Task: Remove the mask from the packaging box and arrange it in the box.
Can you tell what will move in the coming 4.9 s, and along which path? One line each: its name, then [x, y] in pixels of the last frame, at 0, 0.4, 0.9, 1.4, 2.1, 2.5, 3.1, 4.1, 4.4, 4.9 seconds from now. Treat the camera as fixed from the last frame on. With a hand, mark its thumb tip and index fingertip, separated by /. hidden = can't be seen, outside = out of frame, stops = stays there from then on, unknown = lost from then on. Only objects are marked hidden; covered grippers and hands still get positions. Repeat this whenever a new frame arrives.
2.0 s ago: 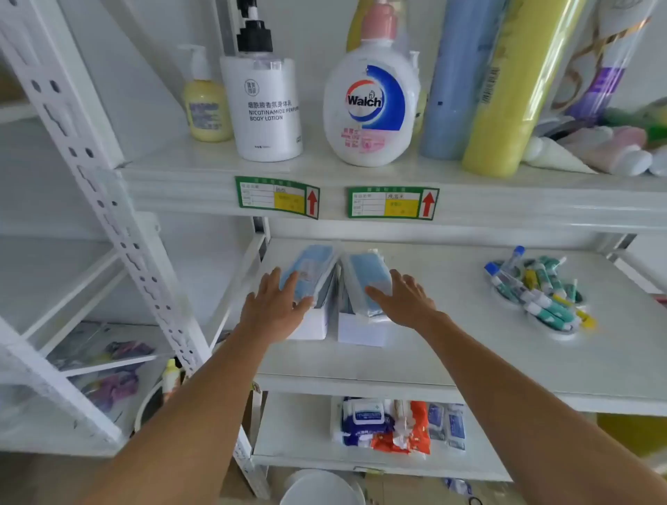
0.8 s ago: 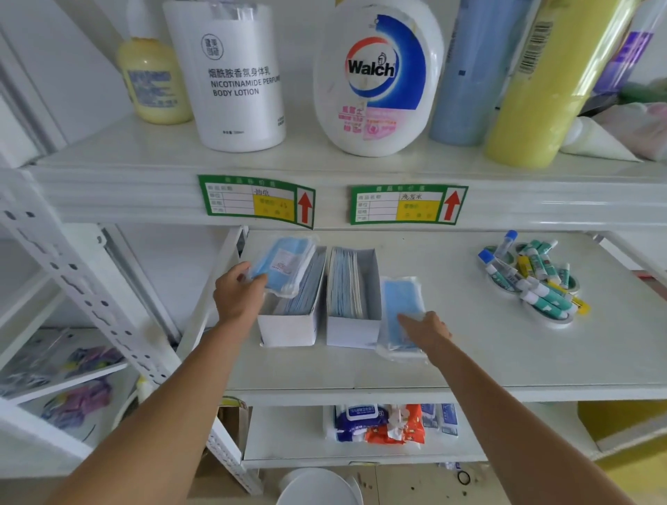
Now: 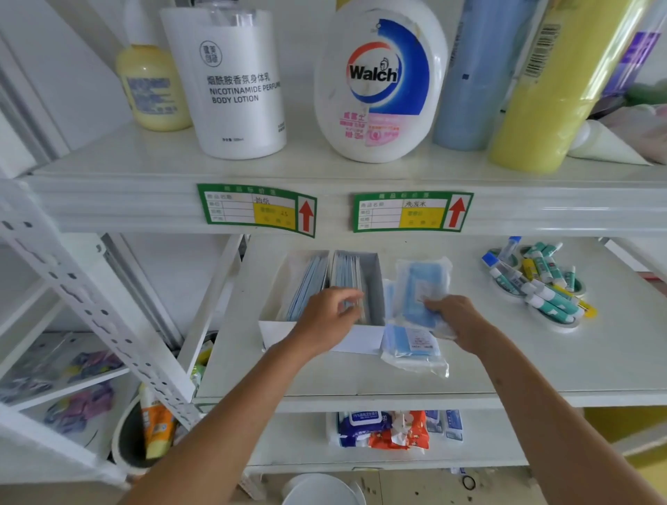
plastic pack of blue masks: [422, 295] [406, 317] stops
bluish-white cardboard mask box: [356, 300] [354, 304] [354, 304] [349, 312] stops
wrapped white mask: hidden hidden hidden hidden [363, 296] [361, 293] [348, 270] [261, 278] [271, 281] [295, 273]
left hand: [357, 307]/[362, 291] [332, 334]/[347, 308] [334, 363]/[342, 322] [351, 343]/[350, 309] [339, 350]/[340, 333] [351, 346]/[350, 326] [338, 277]/[347, 280] [245, 265]/[246, 258] [266, 256]/[261, 244] [285, 288]/[282, 283]
right hand: [425, 307]/[425, 309] [409, 327]/[420, 324] [359, 315]/[363, 318] [358, 312]/[363, 305] [364, 320]/[363, 302] [368, 315]/[363, 302] [360, 289]/[354, 265] [269, 318]/[272, 301] [273, 324]/[280, 310] [278, 329]/[278, 312]

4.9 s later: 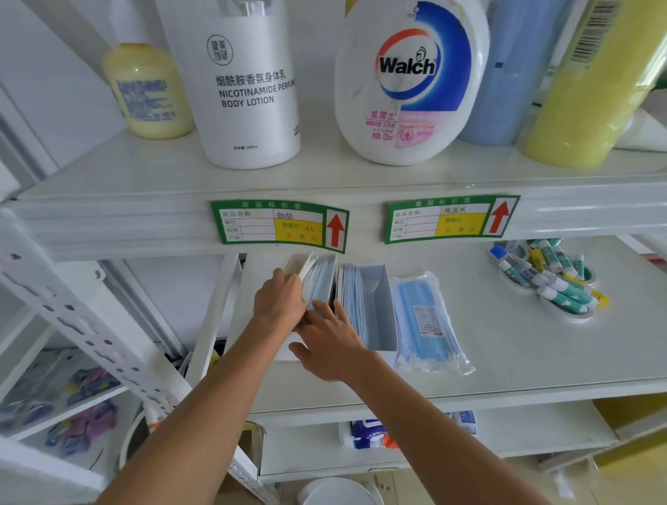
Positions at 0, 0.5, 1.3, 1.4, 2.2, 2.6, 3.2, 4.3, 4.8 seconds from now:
left hand: [293, 295]/[289, 291] [292, 297]/[297, 281] [285, 306]/[287, 294] [294, 313]/[293, 294] [299, 304]/[293, 287] [285, 303]/[292, 296] [308, 302]/[300, 309] [307, 312]/[306, 310] [311, 311]/[301, 311]
right hand: [290, 340]/[288, 321] [299, 342]/[292, 319] [325, 335]/[317, 319] [322, 332]/[315, 315] [329, 338]/[328, 307] [328, 340]/[327, 308] [330, 338]/[328, 308] [328, 312]/[328, 295] [314, 314]/[327, 293]

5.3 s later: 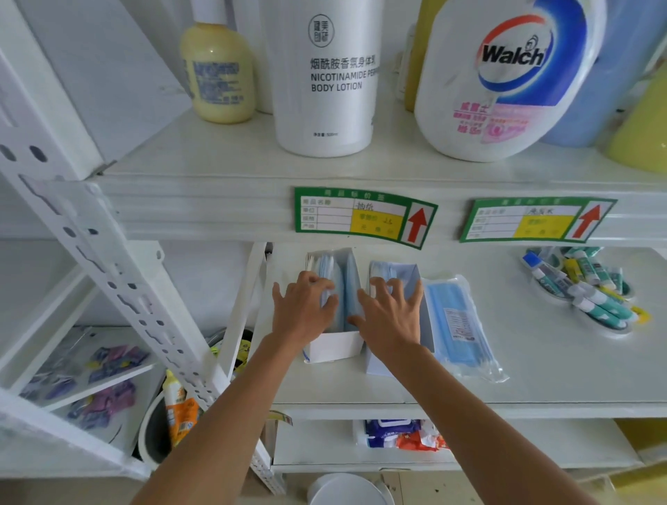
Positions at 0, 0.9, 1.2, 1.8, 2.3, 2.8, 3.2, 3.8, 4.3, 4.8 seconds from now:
wrapped blue mask: hidden hidden [353, 279] [358, 281] [433, 291] [458, 293] [419, 289] [385, 291] [396, 299] [396, 290]
left hand: [334, 294]/[332, 287] [345, 295]/[340, 304] [354, 272]/[346, 287] [358, 268]/[358, 270] [427, 280]/[435, 286] [477, 295]/[460, 276] [414, 294]/[413, 289] [372, 295]/[366, 295] [391, 286]/[392, 276] [404, 315]/[395, 316]
right hand: [348, 314]/[360, 291] [350, 311]/[354, 316] [336, 295]/[342, 292] [365, 278]/[367, 277] [451, 301]/[436, 303] [480, 294]/[462, 291] [440, 310]/[428, 291] [404, 329]/[418, 313] [420, 334]/[418, 309] [424, 335]/[416, 324]

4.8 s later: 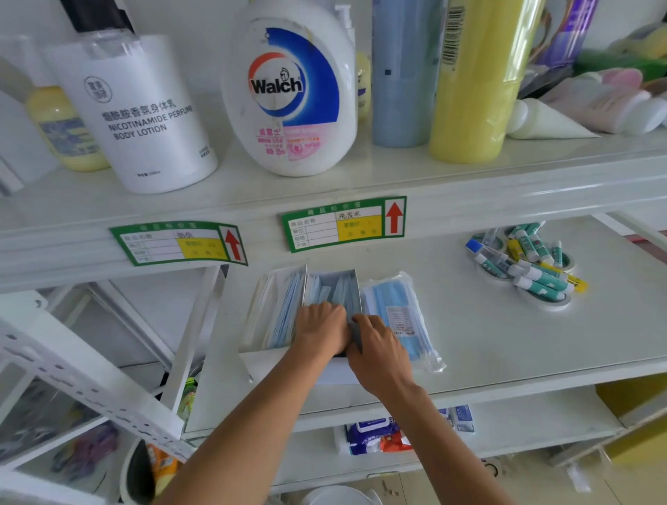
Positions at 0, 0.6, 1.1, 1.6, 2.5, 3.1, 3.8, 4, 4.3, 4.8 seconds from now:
wrapped white mask: hidden hidden hidden [306, 308] [309, 308] [318, 315] [320, 311] [321, 308] stops
left hand: [342, 320]/[336, 322] [313, 336]/[319, 324] [312, 340]/[321, 336] [303, 343]/[311, 341] [309, 330]/[312, 310] [306, 337]/[305, 326] [314, 332]/[307, 344] [319, 331]/[302, 350] [314, 329]/[297, 350] [307, 335]/[293, 348]
right hand: [357, 338]/[351, 327] [331, 338]/[314, 319] [318, 335]/[319, 318] [340, 337]/[339, 320] [333, 325]/[327, 334] [335, 319]/[342, 328] [328, 310]/[344, 327] [338, 310]/[350, 325] [335, 306]/[346, 322] [341, 304]/[352, 325]

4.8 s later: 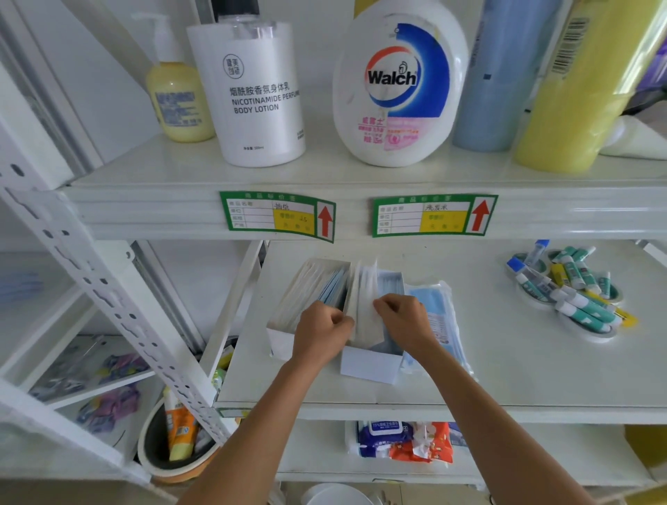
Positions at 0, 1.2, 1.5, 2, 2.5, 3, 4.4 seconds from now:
wrapped white mask: [364, 302] [360, 288] [334, 287] [290, 272] [248, 281] [255, 285] [298, 276]
left hand: [344, 326]/[332, 336] [341, 309]/[330, 322] [318, 297]/[297, 309] [275, 285]/[273, 280] [227, 304]/[221, 304] [226, 312]/[219, 306] [284, 290]/[286, 279]
right hand: [380, 302]/[388, 324] [387, 309]/[374, 292] [350, 284]/[351, 282] [300, 275]/[302, 276] [279, 326]/[278, 303] [281, 328]/[287, 305] [292, 317]/[305, 319]

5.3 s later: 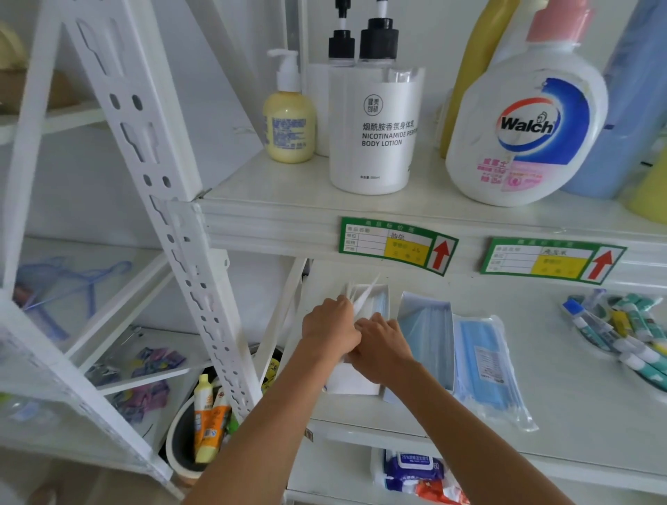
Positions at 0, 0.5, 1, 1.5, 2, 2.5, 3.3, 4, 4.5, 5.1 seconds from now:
white cardboard mask box: [356, 339] [356, 339] [356, 339] [356, 339] [356, 339] [352, 337] [341, 345] stops
left hand: [348, 326]/[340, 313] [359, 334]/[353, 292] [344, 322]/[338, 316] [350, 333]/[342, 321] [337, 333]/[347, 322] [330, 337]/[357, 312] [342, 349]/[349, 327] [334, 347]/[335, 334] [335, 352]/[334, 339] [337, 355]/[333, 331]
right hand: [350, 339]/[358, 347] [369, 350]/[363, 332] [355, 338]/[352, 318] [358, 331]/[355, 319] [360, 343]/[370, 327] [369, 346]/[375, 326] [370, 349]/[362, 338] [355, 348]/[350, 343] [368, 355]/[363, 320] [358, 346]/[358, 326]

